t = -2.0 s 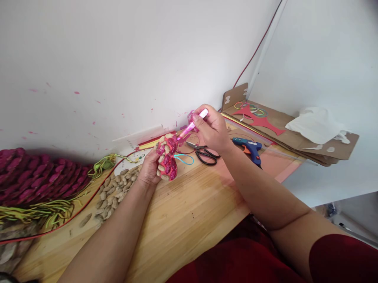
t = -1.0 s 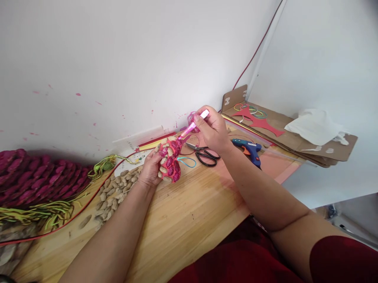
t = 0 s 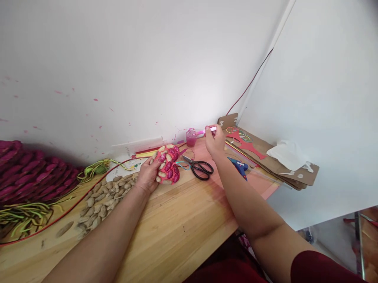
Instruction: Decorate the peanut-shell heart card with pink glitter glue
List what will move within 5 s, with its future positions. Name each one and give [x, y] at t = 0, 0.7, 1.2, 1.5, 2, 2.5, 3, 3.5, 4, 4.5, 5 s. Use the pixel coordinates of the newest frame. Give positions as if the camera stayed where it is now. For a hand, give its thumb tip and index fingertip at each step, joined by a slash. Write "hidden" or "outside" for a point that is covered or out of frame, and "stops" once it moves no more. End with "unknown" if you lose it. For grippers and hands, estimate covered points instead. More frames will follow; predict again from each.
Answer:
peanut-shell heart card: [168, 164] [169, 164] [170, 164] [170, 162] [168, 160] [168, 157] stops
pink and white glue brush: [205, 132] [194, 130] [199, 125] [194, 131] [189, 143] stops
left hand: [169, 155]/[163, 155] [168, 155]/[163, 155] [169, 157]/[164, 155] [169, 155]/[165, 154] [169, 157]/[162, 158] [167, 157]/[160, 162] [167, 158]/[159, 162] [169, 159]/[158, 162] [171, 159]/[166, 156] stops
right hand: [206, 125]/[205, 129] [191, 130]/[194, 132] [197, 125]/[198, 128] [197, 124]/[197, 128] [189, 142]/[189, 141] stops

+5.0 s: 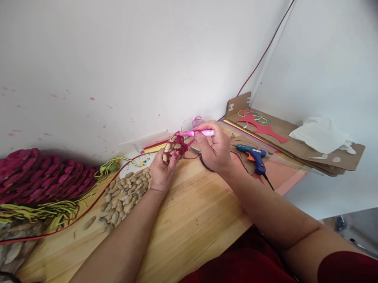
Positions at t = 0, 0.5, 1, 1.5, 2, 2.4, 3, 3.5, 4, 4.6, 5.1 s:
pink and white glue brush: [197, 133] [197, 133] [197, 133] [195, 135] [196, 134] [197, 132] [192, 138] [188, 141] stops
right hand: [197, 132]/[196, 134] [198, 131]/[196, 132] [197, 131]/[196, 132] [195, 134]/[193, 135] [196, 133]/[195, 134] [197, 132]/[196, 133] [193, 137]/[191, 138] [189, 142]/[187, 143] stops

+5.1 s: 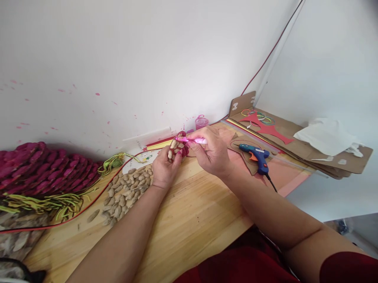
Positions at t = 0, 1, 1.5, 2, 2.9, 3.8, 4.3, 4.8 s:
peanut-shell heart card: [178, 146] [171, 140] [177, 147] stops
pink and white glue brush: [191, 140] [166, 168] hidden hidden [190, 127] stops
right hand: [190, 141]/[188, 142] [162, 165]/[160, 167] unknown

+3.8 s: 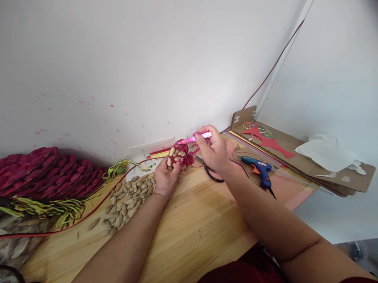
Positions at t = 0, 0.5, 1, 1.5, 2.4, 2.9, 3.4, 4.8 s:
peanut-shell heart card: [180, 156] [181, 156] [181, 156] [181, 157] [180, 159] [181, 162] stops
pink and white glue brush: [196, 138] [197, 137] [196, 139] [196, 138] [190, 146] [187, 148] [187, 148] [191, 144]
right hand: [196, 134]/[197, 136] [196, 134]/[197, 136] [195, 134]/[196, 138] [195, 135]/[196, 138] [186, 146]/[186, 149] [185, 148]/[184, 150] [185, 148]/[185, 150] [189, 144]/[188, 146]

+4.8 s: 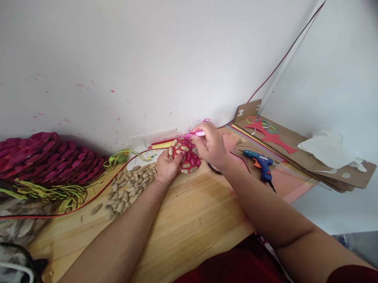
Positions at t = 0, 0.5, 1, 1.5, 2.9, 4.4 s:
pink and white glue brush: [194, 134] [195, 134] [195, 134] [194, 134] [194, 132] [188, 140]
right hand: [192, 135]/[192, 137] [192, 135]/[191, 137] [192, 134]/[192, 136] [194, 131]/[194, 132] [193, 132]/[193, 133] [187, 142]/[184, 141]

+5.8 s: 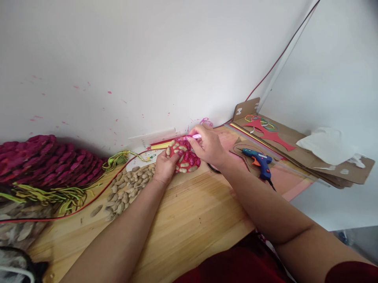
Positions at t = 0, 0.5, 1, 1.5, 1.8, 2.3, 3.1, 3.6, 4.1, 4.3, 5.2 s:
pink and white glue brush: [191, 138] [191, 138] [193, 135] [192, 136] [195, 134] [194, 135] [197, 133] [198, 132] stops
right hand: [187, 138]/[189, 140] [187, 138]/[189, 140] [191, 134]/[192, 136] [190, 136]/[191, 137] [192, 134]/[193, 136] [191, 135]/[192, 137] [193, 132]/[195, 134] [194, 132]/[196, 134] stops

